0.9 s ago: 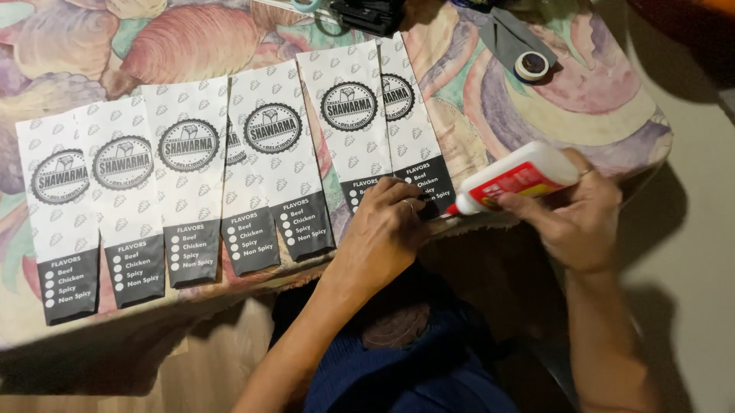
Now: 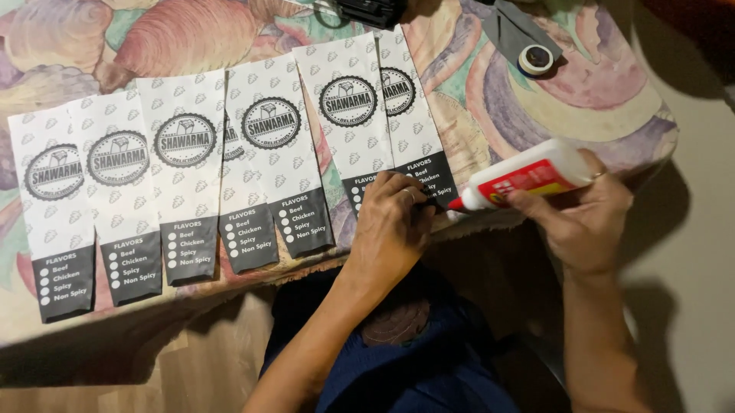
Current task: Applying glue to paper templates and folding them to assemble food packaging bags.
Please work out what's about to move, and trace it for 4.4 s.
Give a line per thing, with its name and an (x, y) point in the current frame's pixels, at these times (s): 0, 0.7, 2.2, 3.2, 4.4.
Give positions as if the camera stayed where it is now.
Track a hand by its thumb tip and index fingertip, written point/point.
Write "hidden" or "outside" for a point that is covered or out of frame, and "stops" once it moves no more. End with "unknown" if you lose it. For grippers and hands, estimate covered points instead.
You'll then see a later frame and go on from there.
white glue bottle with red label and tip: (523, 178) (499, 184) (472, 193) (400, 204) (389, 206)
left hand: (430, 210)/(429, 206) (407, 210)/(426, 200) (374, 225)/(373, 207) (314, 252)/(309, 234) (277, 247)/(301, 236)
right hand: (510, 191)/(542, 166) (488, 196)/(518, 177) (458, 208)/(487, 187) (392, 222)/(421, 197) (384, 224)/(413, 186)

